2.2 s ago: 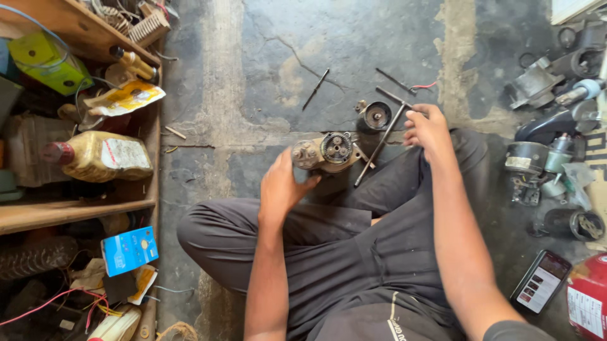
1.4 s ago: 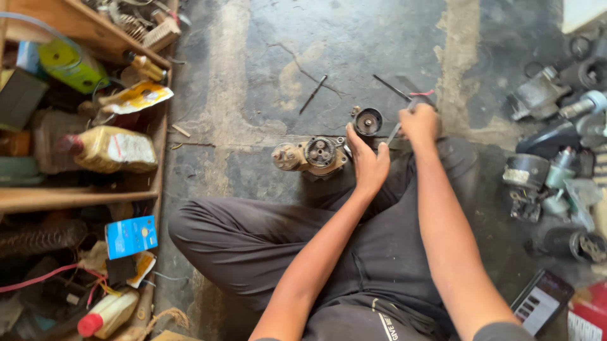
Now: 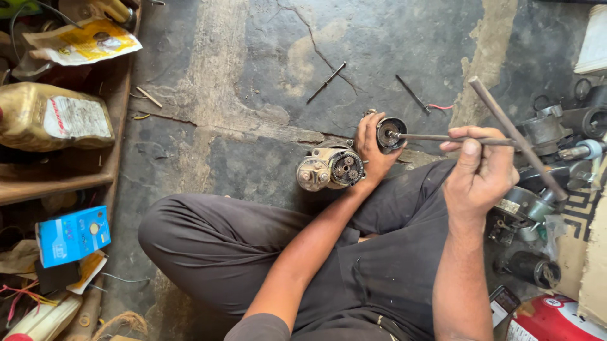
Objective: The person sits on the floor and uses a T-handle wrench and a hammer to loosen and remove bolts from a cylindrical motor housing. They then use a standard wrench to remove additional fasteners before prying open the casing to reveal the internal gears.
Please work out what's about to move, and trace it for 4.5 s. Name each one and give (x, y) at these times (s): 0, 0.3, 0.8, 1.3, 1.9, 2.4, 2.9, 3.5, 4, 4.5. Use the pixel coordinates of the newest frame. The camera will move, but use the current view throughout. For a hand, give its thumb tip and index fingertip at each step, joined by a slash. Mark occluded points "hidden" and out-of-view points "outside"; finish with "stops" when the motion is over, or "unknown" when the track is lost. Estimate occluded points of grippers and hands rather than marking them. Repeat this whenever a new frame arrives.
T-handle socket wrench: (458, 139) (442, 148) (443, 151) (468, 153) (466, 151) (474, 148) outside (423, 92) (401, 82) (412, 106)
black cylindrical motor housing: (389, 134) (390, 136) (394, 138) (395, 141) (405, 148) (432, 153) (443, 163) (231, 100) (230, 101) (271, 104)
round metal cover plate: (391, 134) (391, 135) (395, 137) (396, 141) (408, 147) (435, 153) (444, 163) hidden hidden hidden
left hand: (403, 143)/(380, 114) (406, 142)/(384, 114) (407, 146)/(392, 114) (408, 148)/(395, 118) (426, 157)/(410, 120) (445, 161)/(435, 117) (462, 161)/(443, 111) (208, 73)/(197, 42) (197, 73)/(243, 79) (252, 76)/(276, 83)
right hand: (471, 137)/(470, 135) (451, 147)/(451, 140) (449, 149)/(463, 143) (558, 135)/(530, 130) (508, 103)/(546, 63) (501, 103)/(534, 62) outside (462, 112)/(469, 108) (426, 109)/(446, 94) (461, 134)/(469, 129)

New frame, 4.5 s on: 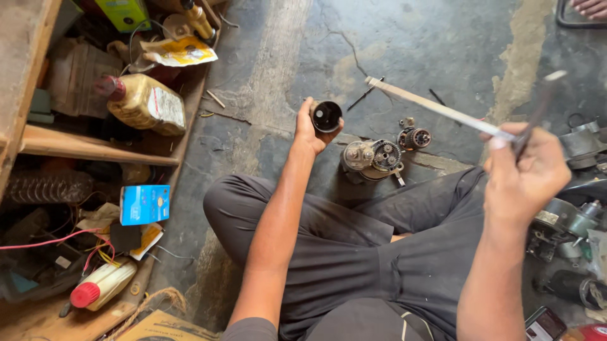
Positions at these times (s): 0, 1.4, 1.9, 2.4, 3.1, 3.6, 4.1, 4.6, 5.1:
T-handle socket wrench: (451, 114) (481, 136) (375, 125) (472, 120) (460, 120) (444, 118) stops
black cylindrical motor housing: (325, 116) (341, 119) (347, 122) (331, 106) (356, 100) (355, 104) (335, 93) (322, 103) (328, 100)
round metal cover plate: hidden hidden hidden hidden (358, 97) (359, 101) (413, 103) (396, 103) (402, 107)
starter motor body with exposed gears: (372, 159) (372, 159) (372, 159) (372, 159) (372, 159) (372, 159) (372, 159) (372, 159) (383, 148)
left hand: (308, 96)/(328, 103) (324, 98)/(344, 108) (333, 93)/(353, 108) (326, 86)/(334, 92) (363, 114)/(355, 76) (362, 113)/(356, 78) (348, 107)/(329, 77) (335, 112)/(311, 88) (339, 148)/(341, 121)
right hand: (497, 139)/(504, 134) (545, 172)/(546, 171) (390, 140)/(394, 129) (555, 168)/(550, 158) (497, 145)/(498, 143) (359, 101)/(369, 95) (427, 97)/(430, 100) (421, 128)/(420, 120) (381, 171)/(396, 144)

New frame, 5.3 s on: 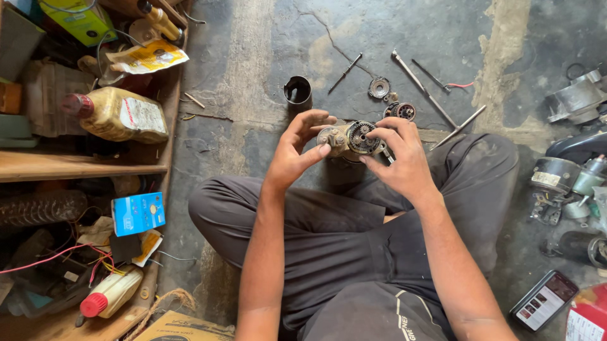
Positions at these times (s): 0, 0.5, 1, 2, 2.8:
left hand: (329, 149)/(326, 115) (332, 149)/(330, 116) (333, 148)/(332, 116) (335, 162)/(339, 120) (360, 167)/(357, 141)
right hand: (364, 160)/(371, 135) (365, 161)/(372, 136) (366, 156)/(376, 137) (370, 155)/(388, 121) (381, 154)/(391, 131)

